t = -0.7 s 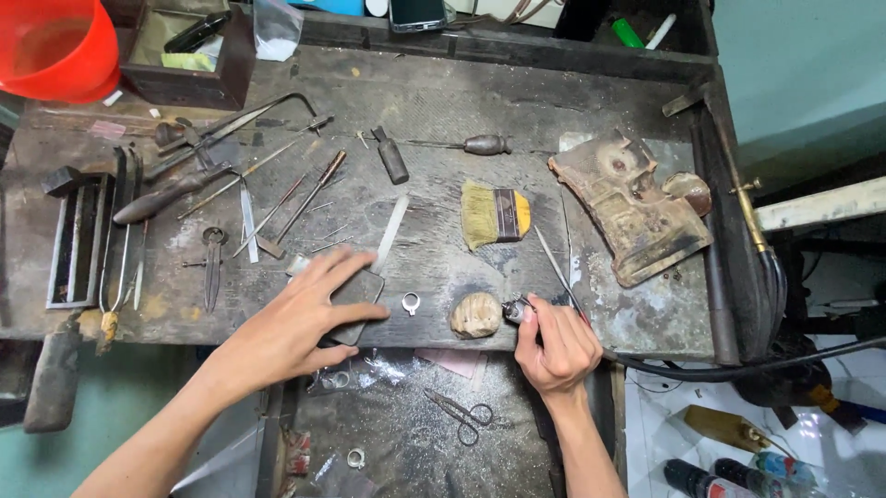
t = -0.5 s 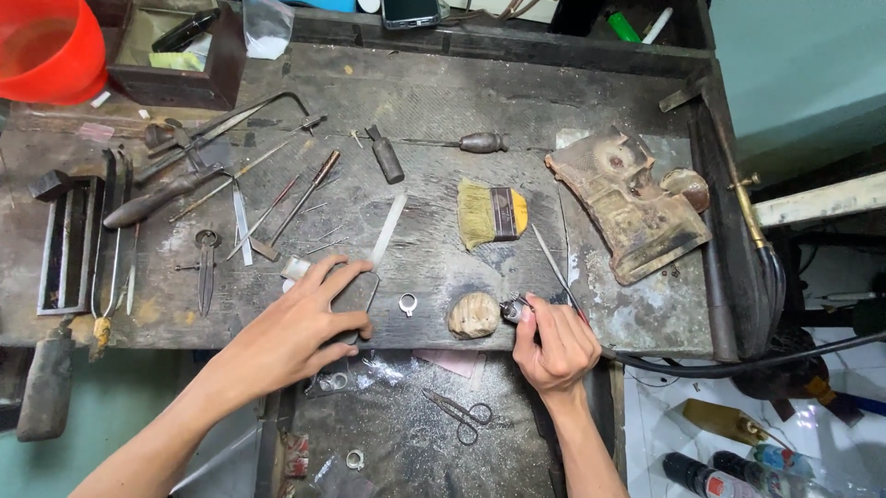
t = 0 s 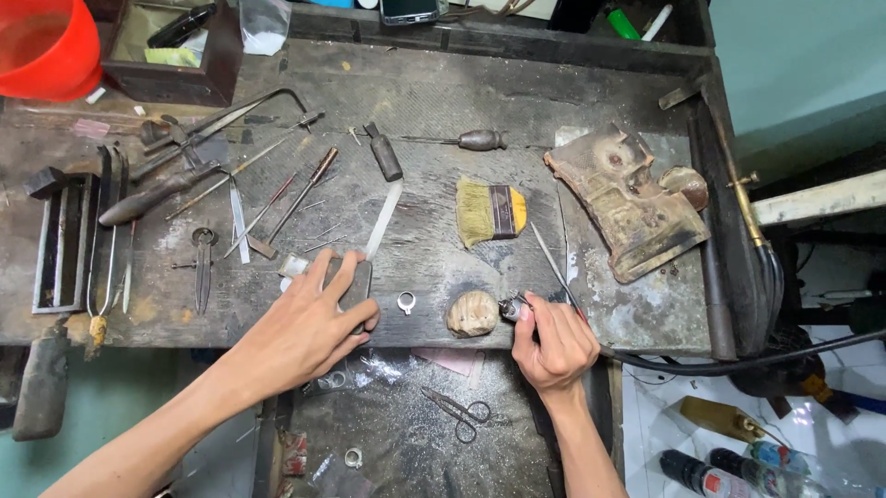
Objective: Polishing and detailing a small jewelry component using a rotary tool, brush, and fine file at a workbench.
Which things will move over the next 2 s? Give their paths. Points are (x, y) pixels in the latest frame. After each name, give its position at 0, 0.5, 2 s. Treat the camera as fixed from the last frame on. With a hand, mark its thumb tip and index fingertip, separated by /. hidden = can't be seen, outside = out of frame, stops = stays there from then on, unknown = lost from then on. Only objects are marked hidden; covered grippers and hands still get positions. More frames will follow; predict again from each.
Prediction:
left hand: (364, 335)/(359, 323) (367, 352)/(373, 286) (325, 321)/(338, 300)

